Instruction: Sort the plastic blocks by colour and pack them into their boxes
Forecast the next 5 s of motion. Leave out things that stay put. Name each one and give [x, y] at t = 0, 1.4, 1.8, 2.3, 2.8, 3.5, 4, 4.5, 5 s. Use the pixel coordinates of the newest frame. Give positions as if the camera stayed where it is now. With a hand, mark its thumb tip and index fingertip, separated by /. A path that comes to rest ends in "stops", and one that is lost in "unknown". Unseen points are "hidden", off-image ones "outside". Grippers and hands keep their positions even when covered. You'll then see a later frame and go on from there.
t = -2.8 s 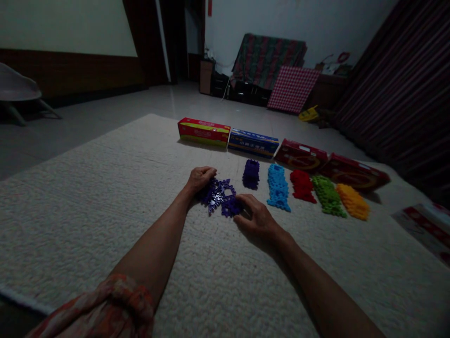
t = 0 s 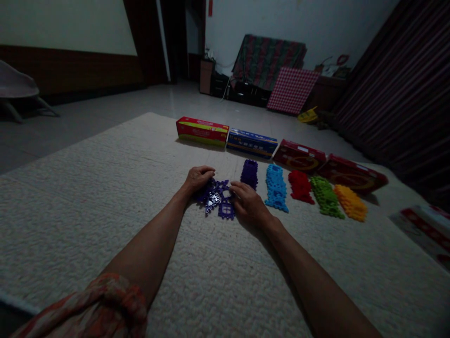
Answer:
purple square frame block: [226, 193] [247, 187] [248, 186] hidden hidden hidden hidden hidden hidden
purple square window block: [226, 210] [226, 210] [226, 210] [228, 213] [231, 201] [247, 188] [247, 187] hidden hidden
right hand: [236, 199]/[227, 190] [255, 186]/[248, 181] [255, 186]/[249, 179] [233, 217]/[227, 206] [237, 201]/[231, 204] [253, 187]/[247, 182] [255, 186]/[251, 176] [228, 201]/[218, 194] [224, 203]/[214, 199]

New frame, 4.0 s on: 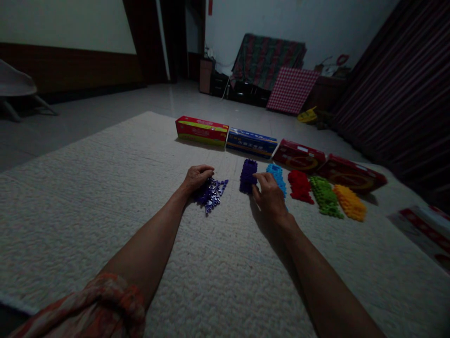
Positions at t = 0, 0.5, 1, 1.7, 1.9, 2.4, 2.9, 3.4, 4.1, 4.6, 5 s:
purple square frame block: hidden [214, 195] [215, 197] [235, 201] [235, 202] [237, 200] [246, 191] [247, 188] hidden hidden hidden
purple square lattice block: [201, 197] [201, 197] [201, 197] [201, 197] [201, 197] [201, 197] [201, 197] [201, 197] [201, 197] [193, 212] [200, 207]
right hand: [255, 186]/[250, 176] [228, 201]/[217, 194] [223, 203]/[213, 199] [241, 198]/[237, 195] [241, 199]/[234, 194] [242, 194]/[234, 193] [252, 186]/[246, 183] [252, 185]/[247, 182] [212, 213]/[204, 207] [204, 219]/[196, 213] [207, 210]/[198, 208]

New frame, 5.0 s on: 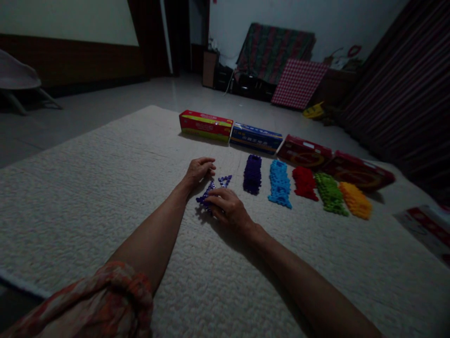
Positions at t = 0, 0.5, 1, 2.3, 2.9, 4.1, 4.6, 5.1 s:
purple square lattice block: [205, 200] [249, 185] [250, 187] hidden hidden hidden hidden hidden
purple solid square block: hidden [212, 206] [212, 206] [213, 206] [211, 201] [250, 189] hidden hidden
purple triangle block: [212, 213] [212, 213] [212, 213] [212, 213] [212, 213] [212, 213] [223, 197] [228, 213]
right hand: [211, 205]/[202, 202] [253, 183]/[249, 178] [256, 185]/[250, 180] [221, 207]/[213, 201] [217, 205]/[209, 207] [245, 190]/[238, 184] [230, 201]/[223, 198] [236, 205]/[232, 201]

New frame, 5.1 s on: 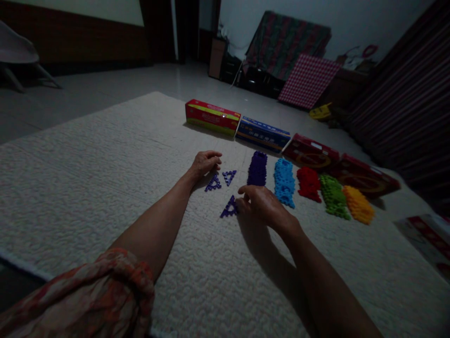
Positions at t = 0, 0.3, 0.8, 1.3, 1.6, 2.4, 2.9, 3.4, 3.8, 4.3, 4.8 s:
purple triangle block: [231, 208] [229, 209] [248, 184] [251, 190] [251, 190] [252, 199] [250, 201] [251, 196] [251, 190] [251, 188] hidden
right hand: [240, 200]/[236, 196] [239, 211]/[224, 206] [253, 185]/[246, 185] [260, 190]/[252, 190] [260, 190]/[253, 189] [261, 203]/[257, 198] [257, 209]/[254, 205] [255, 201]/[255, 206] [259, 190]/[255, 192] [263, 187]/[260, 182] [231, 181]/[222, 178]

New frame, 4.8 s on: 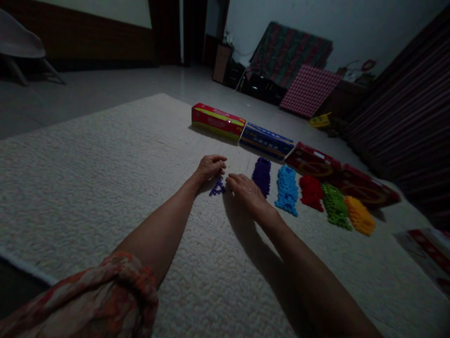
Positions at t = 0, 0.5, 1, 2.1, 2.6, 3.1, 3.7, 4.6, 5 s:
purple triangle block: [233, 181] [233, 180] [254, 200] hidden hidden hidden hidden hidden hidden
purple triangle block: [218, 189] [218, 189] [218, 189] [219, 183] [239, 206] [252, 215] [257, 203] stops
left hand: [223, 165]/[227, 161] [224, 165]/[227, 160] [224, 166]/[226, 162] [224, 191]/[228, 184] [239, 216]/[242, 186] [257, 218]/[259, 198] [242, 184]/[247, 179] [242, 188]/[250, 182] [242, 188]/[250, 183]
right hand: [235, 187]/[226, 184] [237, 181]/[229, 179] [264, 202]/[258, 200] [245, 213]/[239, 207] [244, 220]/[239, 210] [254, 216]/[251, 215] [268, 206]/[262, 202] [266, 208]/[265, 198] [264, 207]/[263, 199]

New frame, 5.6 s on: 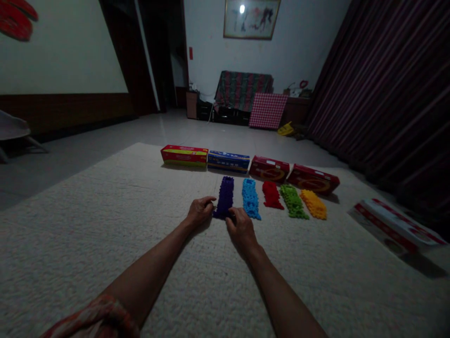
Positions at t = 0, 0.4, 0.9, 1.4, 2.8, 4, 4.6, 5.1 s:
long red and yellow box: [185, 156] [185, 156] [185, 156] [185, 156] [166, 227] [171, 234] stops
left hand: [211, 205]/[216, 200] [210, 205]/[216, 200] [202, 190]/[207, 186] [183, 160]/[187, 156] [151, 243]/[160, 241] [145, 243]/[164, 216] [145, 237]/[161, 210] [139, 237]/[154, 220]
right hand: [229, 219]/[227, 212] [229, 218]/[227, 211] [229, 217]/[228, 211] [206, 175]/[203, 169] [196, 244]/[190, 244] [201, 247]/[194, 229] [203, 243]/[199, 223] [204, 243]/[200, 225]

